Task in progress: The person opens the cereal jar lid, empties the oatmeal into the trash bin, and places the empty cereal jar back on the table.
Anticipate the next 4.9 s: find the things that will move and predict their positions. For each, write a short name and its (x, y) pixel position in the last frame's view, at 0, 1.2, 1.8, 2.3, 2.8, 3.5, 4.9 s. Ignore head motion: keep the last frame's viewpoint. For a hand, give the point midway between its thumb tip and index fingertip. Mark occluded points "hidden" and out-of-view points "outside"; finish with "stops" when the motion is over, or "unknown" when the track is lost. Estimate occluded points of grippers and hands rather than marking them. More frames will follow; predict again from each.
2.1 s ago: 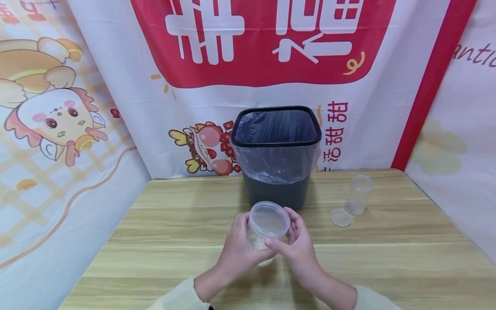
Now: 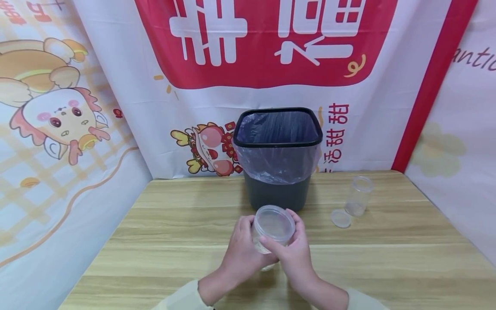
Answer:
large clear round lid: (274, 224) (276, 222) (295, 210) (318, 203) (339, 198) (352, 207) (373, 235)
left hand: (267, 235) (270, 238) (270, 242) (268, 242) (266, 242) (265, 244) (265, 246)
right hand: (270, 222) (273, 221) (290, 209) (313, 203) (333, 198) (345, 205) (366, 239)

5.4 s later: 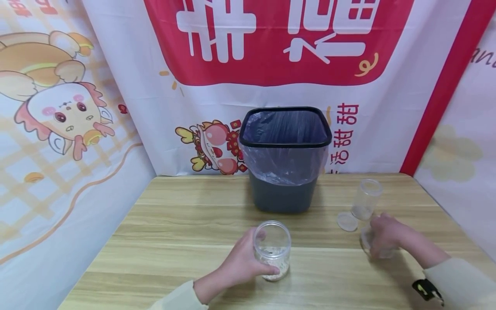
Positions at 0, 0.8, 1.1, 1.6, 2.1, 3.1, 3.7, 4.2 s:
large clear plastic jar: (273, 251) (273, 250) (273, 250) (273, 250) (273, 250) (278, 247) (285, 245) (286, 244)
left hand: (269, 249) (269, 249) (269, 249) (269, 243) (269, 241) stops
right hand: (370, 243) (366, 245) (366, 244) (364, 233) (341, 241) (309, 243) (296, 241) (287, 242)

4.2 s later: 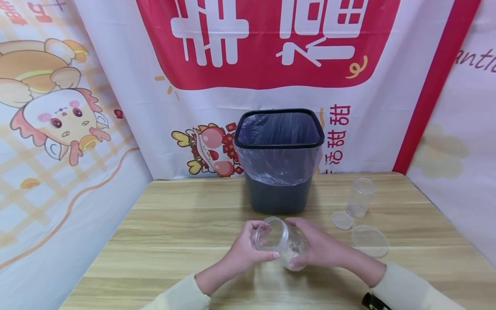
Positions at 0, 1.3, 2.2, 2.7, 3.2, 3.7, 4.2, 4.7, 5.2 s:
large clear plastic jar: (282, 243) (280, 242) (288, 235) (291, 231) (299, 226) (310, 214) (327, 190) (337, 149) (326, 110)
left hand: (267, 239) (265, 236) (245, 180) (245, 148) (250, 141) stops
right hand: (283, 241) (280, 245) (288, 239) (290, 237) (297, 231) (306, 220) (322, 196) (331, 153) (324, 119)

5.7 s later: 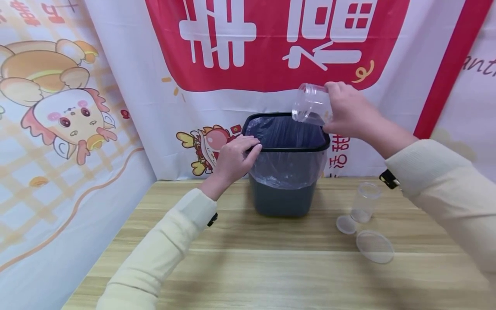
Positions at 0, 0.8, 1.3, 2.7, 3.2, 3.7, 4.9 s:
large clear plastic jar: (316, 106) (310, 108) (304, 116) (298, 123) (299, 119) (299, 124) (300, 113)
right hand: (318, 110) (311, 110) (307, 116) (299, 116) (296, 117) (295, 123) (297, 111)

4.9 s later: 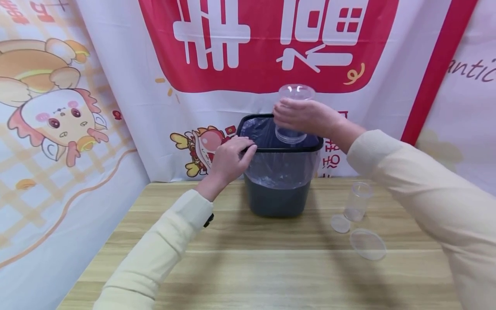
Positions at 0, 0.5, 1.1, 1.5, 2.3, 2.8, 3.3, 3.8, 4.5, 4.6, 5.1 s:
large clear plastic jar: (294, 114) (293, 118) (294, 104) (292, 117) (297, 110) (312, 107) (326, 109) (342, 120) (351, 162) (349, 172) (336, 209)
right hand: (291, 112) (291, 113) (290, 105) (289, 116) (297, 107) (314, 104) (327, 113) (339, 126) (343, 165) (340, 176) (329, 211)

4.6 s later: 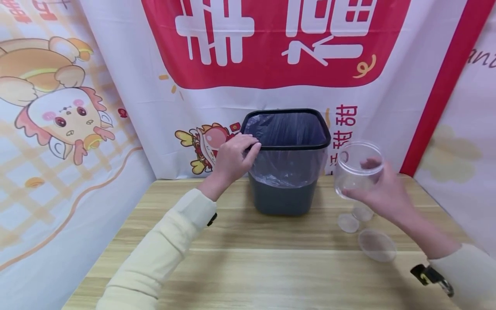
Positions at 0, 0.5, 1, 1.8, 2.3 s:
large clear plastic jar: (357, 171) (343, 209) (339, 227) (340, 234) (342, 234)
right hand: (348, 175) (336, 211) (332, 230) (334, 235) (336, 235)

